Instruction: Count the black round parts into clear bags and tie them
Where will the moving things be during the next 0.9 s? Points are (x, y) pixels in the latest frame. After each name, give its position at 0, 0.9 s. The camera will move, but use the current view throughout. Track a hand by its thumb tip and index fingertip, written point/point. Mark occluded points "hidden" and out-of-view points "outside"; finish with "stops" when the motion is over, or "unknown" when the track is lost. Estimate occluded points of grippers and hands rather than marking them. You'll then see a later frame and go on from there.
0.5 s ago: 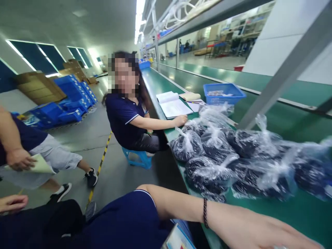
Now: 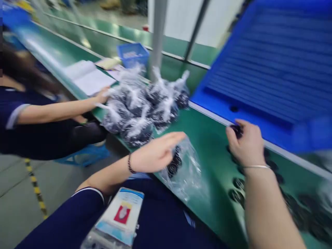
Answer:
clear plastic bag of black parts: (180, 168) (189, 172)
right hand: (238, 134)/(245, 126) (252, 156)/(248, 143)

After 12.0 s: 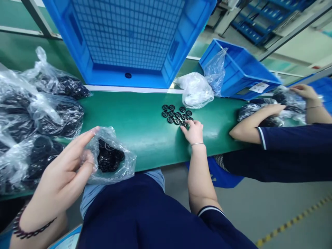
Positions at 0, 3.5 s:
clear plastic bag of black parts: (110, 158) (114, 151)
left hand: (92, 155)/(96, 128) (96, 147)/(98, 120)
right hand: (183, 124)/(185, 122) (167, 125)/(167, 117)

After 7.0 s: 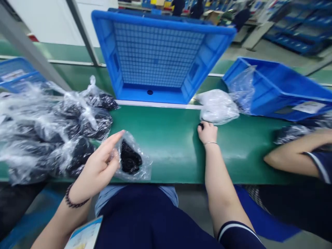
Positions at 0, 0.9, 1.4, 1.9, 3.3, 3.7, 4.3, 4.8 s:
clear plastic bag of black parts: hidden (127, 161) (126, 164) (148, 148) (152, 153) (119, 188) (142, 171) (144, 172)
right hand: (200, 124)/(199, 123) (140, 152)/(139, 149) (143, 146)/(156, 141) (193, 105)/(184, 108) (199, 94)/(192, 100) (198, 94)/(190, 106) (174, 115)/(166, 124) (158, 134)/(157, 139)

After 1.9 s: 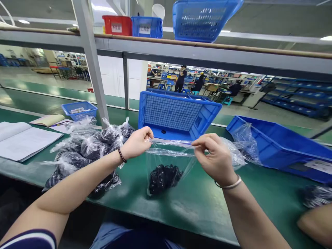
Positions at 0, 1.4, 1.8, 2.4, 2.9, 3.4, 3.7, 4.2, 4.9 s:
clear plastic bag of black parts: (166, 169) (168, 177) (153, 183) (159, 191) (156, 202) (161, 199) (162, 195) (162, 195) (158, 190)
left hand: (149, 143)/(152, 139) (165, 162)/(156, 170) (110, 162)/(138, 163) (170, 171)/(173, 157) (171, 187)/(182, 184) (172, 184)/(174, 177) (162, 165)/(163, 169) (168, 176)/(163, 175) (166, 170)/(167, 175)
right hand: (196, 144)/(190, 145) (199, 139)/(196, 142) (197, 138)/(194, 145) (184, 150)/(178, 156) (171, 165)/(169, 171) (162, 171)/(162, 172) (171, 165)/(168, 164) (169, 184)/(169, 184) (173, 170)/(166, 164)

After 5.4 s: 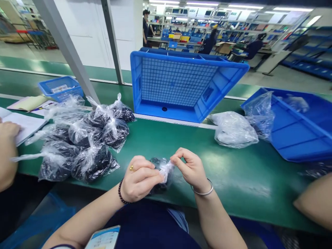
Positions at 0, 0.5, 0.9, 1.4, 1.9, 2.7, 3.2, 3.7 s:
clear plastic bag of black parts: (161, 174) (160, 171) (166, 170) (162, 177) (159, 172) (158, 172) (148, 160) (146, 173)
large blue plastic crate: (182, 86) (182, 86) (182, 86) (182, 86) (177, 82) (176, 91) (176, 102) (176, 102)
black round part: (164, 109) (164, 109) (165, 108) (230, 164) (229, 165) stops
tied bag of black parts: (115, 133) (115, 133) (115, 133) (115, 133) (115, 133) (115, 133) (115, 133) (150, 150)
left hand: (157, 175)/(163, 177) (161, 183)/(154, 154) (160, 167)/(158, 171) (157, 168)/(155, 173) (156, 164)/(153, 169) (154, 162)/(155, 165) (143, 151)/(145, 138) (142, 147)/(144, 141)
right hand: (171, 155)/(174, 163) (164, 120)/(164, 118) (163, 109)/(161, 108) (226, 160)/(226, 160) (206, 107)/(212, 107) unknown

